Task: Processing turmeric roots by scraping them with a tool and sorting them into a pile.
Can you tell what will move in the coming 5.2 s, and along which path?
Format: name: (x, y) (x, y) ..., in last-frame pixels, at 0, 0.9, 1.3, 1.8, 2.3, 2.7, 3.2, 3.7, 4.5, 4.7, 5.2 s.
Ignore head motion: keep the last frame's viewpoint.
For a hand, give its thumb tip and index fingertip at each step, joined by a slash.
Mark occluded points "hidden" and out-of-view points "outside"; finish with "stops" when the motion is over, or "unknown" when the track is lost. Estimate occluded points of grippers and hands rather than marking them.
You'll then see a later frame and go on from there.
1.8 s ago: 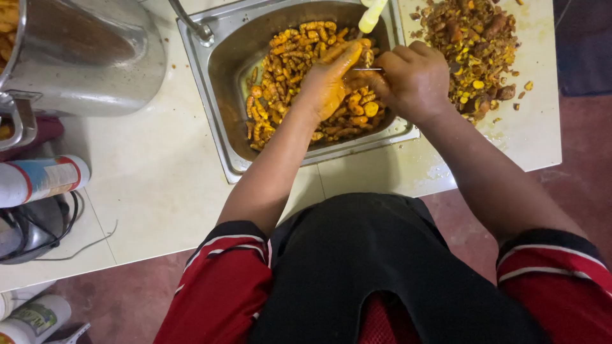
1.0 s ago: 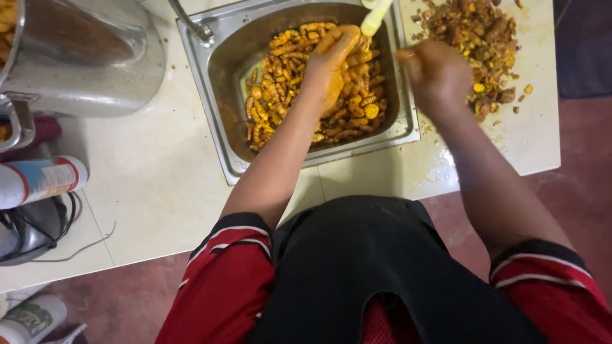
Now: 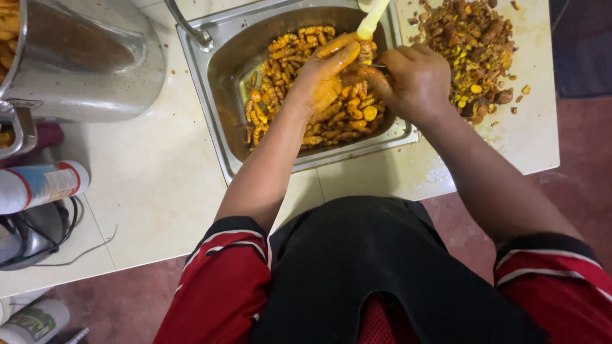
small knife with dark handle: (382, 66) (380, 68) (380, 67) (381, 78) (398, 44) (483, 28) (493, 28) (503, 38) (443, 91) (430, 102) (401, 128)
knobby turmeric root: (365, 54) (365, 64) (364, 65) (365, 69) (369, 57) (356, 54) (362, 51) (363, 55) hidden hidden hidden
left hand: (356, 47)/(365, 37) (361, 54)/(372, 50) (363, 54)/(376, 52) (371, 52)/(373, 55) (365, 49)/(379, 54) (352, 37)/(361, 49) (356, 29)/(368, 34) (357, 39)/(375, 47) (293, 105)/(296, 102) (262, 92)/(263, 92) (301, 108)/(305, 94)
right hand: (364, 70)/(385, 69) (363, 85)/(386, 70) (365, 86)/(388, 72) (360, 83)/(380, 78) (389, 48)/(402, 61) (456, 40)/(481, 33) (493, 35)/(478, 53) (494, 40)/(485, 35) (349, 39)/(352, 46) (349, 40)/(355, 53) (388, 118)/(384, 115)

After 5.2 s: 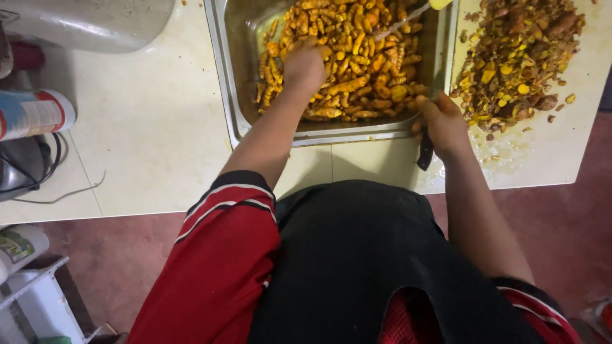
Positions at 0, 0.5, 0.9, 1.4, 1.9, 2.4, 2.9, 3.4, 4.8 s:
small knife with dark handle: (432, 115) (430, 115) (429, 116) (434, 117) (440, 74) (437, 99) (500, 103) (442, 89) (432, 104)
small turmeric root: hidden hidden (338, 48) (418, 20) (424, 39) (431, 42) (412, 18) (420, 23) (413, 21)
left hand: (321, 70)/(328, 54) (338, 59)/(327, 54) (348, 62)/(341, 50) (425, 13)/(434, 1) (422, 47)/(434, 20) (426, 50)/(436, 28) (414, 12)/outside outside/(409, 38) outside/(413, 30)
right hand: (421, 102)/(416, 97) (425, 102)/(423, 92) (423, 102)/(422, 93) (445, 85)/(436, 68) (435, 69)/(445, 29) (444, 68)/(448, 38) (523, 47)/(560, 22) (442, 55)/(442, 31) (431, 72)/(427, 52)

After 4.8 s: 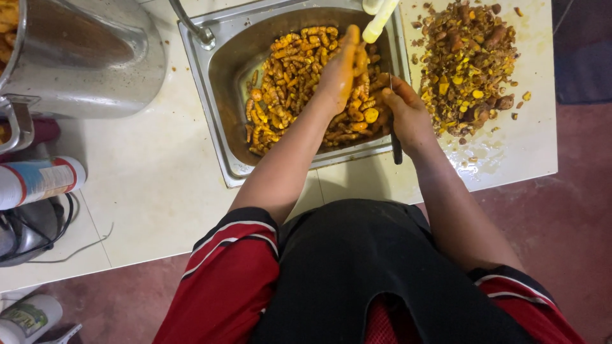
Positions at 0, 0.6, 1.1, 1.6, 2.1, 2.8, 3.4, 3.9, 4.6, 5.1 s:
small knife with dark handle: (394, 119) (394, 119) (395, 116) (379, 84) (406, 103) (412, 95) (360, 81) (398, 132) (397, 124) (384, 62)
long turmeric root: hidden hidden hidden hidden hidden hidden hidden (370, 56) (369, 52) (362, 71)
left hand: (353, 28)/(363, 62) (356, 42)/(364, 42) (361, 52)/(368, 44) (360, 52)/(372, 55) (364, 54)/(368, 48) (304, 84)/(303, 81) (301, 61)/(301, 56) (370, 37)/(382, 43) (364, 40)/(371, 27) (361, 39)/(375, 49)
right hand: (386, 93)/(380, 77) (390, 88)/(384, 76) (393, 86)/(385, 72) (373, 84)/(374, 57) (402, 86)/(396, 53) (398, 55)/(395, 57) (338, 61)/(340, 81) (393, 112)/(388, 105) (393, 109)/(388, 100) (350, 92)/(386, 70)

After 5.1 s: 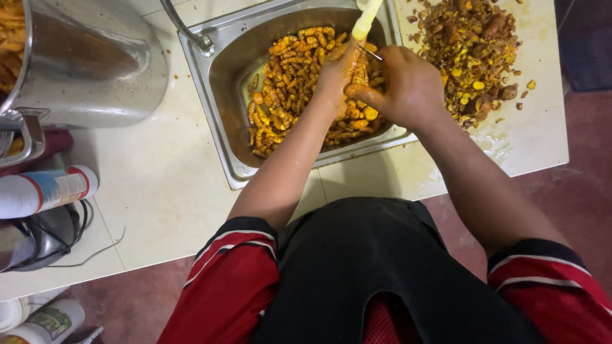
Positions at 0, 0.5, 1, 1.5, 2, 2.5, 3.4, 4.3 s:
small knife with dark handle: (380, 58) (373, 77) (374, 73) (372, 72) (371, 83) (369, 84) (371, 81) (370, 86)
right hand: (347, 90)/(383, 66) (348, 88)/(383, 89) (347, 87)/(377, 80) (349, 83)/(378, 84) (349, 85)/(375, 92) (362, 79)/(363, 80) (361, 82)/(373, 76) (360, 87)/(376, 88)

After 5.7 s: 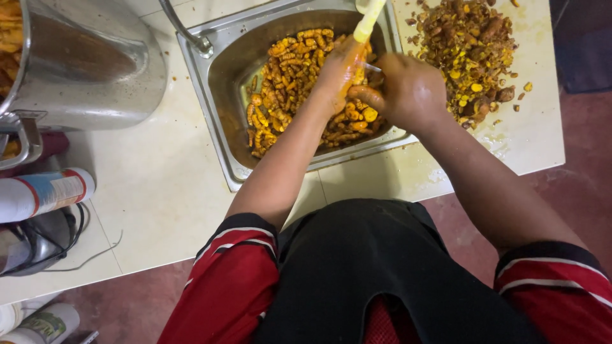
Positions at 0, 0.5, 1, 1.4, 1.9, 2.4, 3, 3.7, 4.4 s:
small knife with dark handle: (376, 69) (369, 88) (381, 66) (375, 78) (476, 62) (498, 43) (403, 121) stops
long turmeric root: (360, 69) (362, 68) (362, 71) (365, 64) (366, 55) (357, 60) hidden hidden hidden
left hand: (360, 36)/(368, 48) (362, 41)/(371, 53) (365, 44)/(372, 50) (363, 44)/(373, 48) (365, 28)/(376, 22) (358, 72)/(365, 60) (310, 77)/(295, 66) (314, 77)/(303, 70) (355, 54)/(371, 53)
right hand: (350, 94)/(385, 80) (357, 90)/(373, 86) (353, 91)/(386, 78) (357, 86)/(375, 83) (459, 66)/(473, 27) (511, 18)/(481, 17) (388, 111)/(386, 106) (383, 111)/(386, 112) (387, 109)/(386, 112)

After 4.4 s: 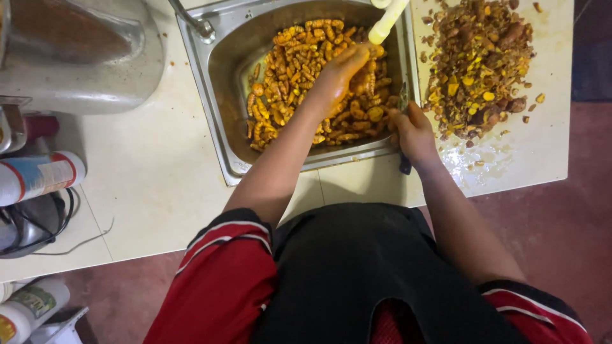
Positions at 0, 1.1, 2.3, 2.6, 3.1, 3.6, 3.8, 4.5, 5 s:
small knife with dark handle: (404, 126) (388, 109) (413, 126) (397, 93) (390, 98) (396, 97) (418, 121) (427, 149) (427, 151)
slender turmeric root: (368, 57) (366, 94) (378, 59) (379, 70) (371, 78) (377, 84) (389, 77) hidden hidden
left hand: (365, 53)/(382, 52) (369, 106)/(370, 95) (374, 56)/(380, 69) (376, 81)/(385, 66) (373, 84)/(381, 77) (382, 82)/(388, 93) (386, 81)/(394, 72) unknown
right hand: (393, 112)/(392, 115) (385, 113)/(384, 88) (412, 102)/(406, 83) (398, 105)/(399, 71) (392, 107)/(391, 77) (395, 106)/(396, 78) (419, 91)/(416, 63) (444, 116)/(456, 99) (430, 132)/(432, 121)

